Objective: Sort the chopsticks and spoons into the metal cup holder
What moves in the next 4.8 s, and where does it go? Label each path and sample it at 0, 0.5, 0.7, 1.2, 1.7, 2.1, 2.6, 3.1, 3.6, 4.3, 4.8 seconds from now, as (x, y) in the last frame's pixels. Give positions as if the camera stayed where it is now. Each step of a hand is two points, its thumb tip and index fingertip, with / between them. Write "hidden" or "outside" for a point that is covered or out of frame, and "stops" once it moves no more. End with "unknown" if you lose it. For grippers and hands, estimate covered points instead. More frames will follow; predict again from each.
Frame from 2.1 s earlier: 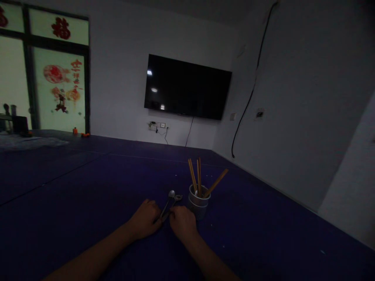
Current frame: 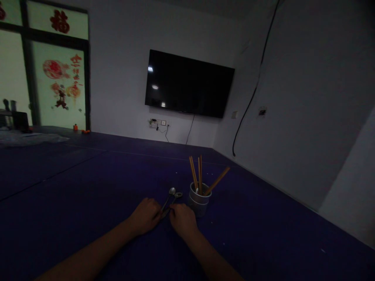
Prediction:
long metal spoon: (168, 201) (168, 201) (168, 201) (168, 201) (168, 201) (168, 201) (168, 201) (168, 201) (168, 201) (165, 199) (170, 186)
left hand: (162, 213)/(158, 218) (163, 213)/(158, 218) (164, 213)/(159, 217) (163, 214)/(161, 217) (163, 214)/(159, 218) (164, 213)/(159, 218) (163, 213)/(159, 217) (163, 214)/(157, 218) (161, 213)/(157, 217) (160, 210)/(155, 214) (163, 201)/(162, 210)
right hand: (173, 211)/(169, 212) (169, 210)/(170, 213) (169, 211)/(169, 212) (169, 209)/(169, 216) (170, 209)/(170, 214) (170, 209)/(170, 211) (170, 209)/(170, 211) (170, 209)/(169, 208) (171, 209)/(171, 212) (170, 210)/(170, 213) (173, 197)/(171, 189)

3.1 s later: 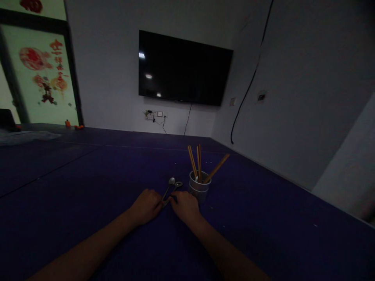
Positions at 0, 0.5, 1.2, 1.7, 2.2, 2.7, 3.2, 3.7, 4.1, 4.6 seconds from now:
long metal spoon: (167, 191) (167, 191) (165, 189) (170, 177) (193, 191) (218, 170) (214, 171) (209, 173) (214, 175) (214, 175)
left hand: (164, 203)/(159, 207) (163, 202)/(159, 207) (161, 200)/(157, 204) (164, 191)/(163, 199) (168, 199)/(165, 205) (168, 197)/(162, 204) (167, 198)/(163, 205) (168, 201)/(162, 207) stops
right hand: (171, 198)/(170, 197) (171, 198)/(172, 201) (171, 199)/(171, 201) (173, 187)/(171, 180) (188, 183)/(182, 179) (218, 167)/(211, 172) (203, 170)/(203, 178) (208, 168)/(217, 162) (177, 187)/(174, 183) (174, 198)/(167, 199)

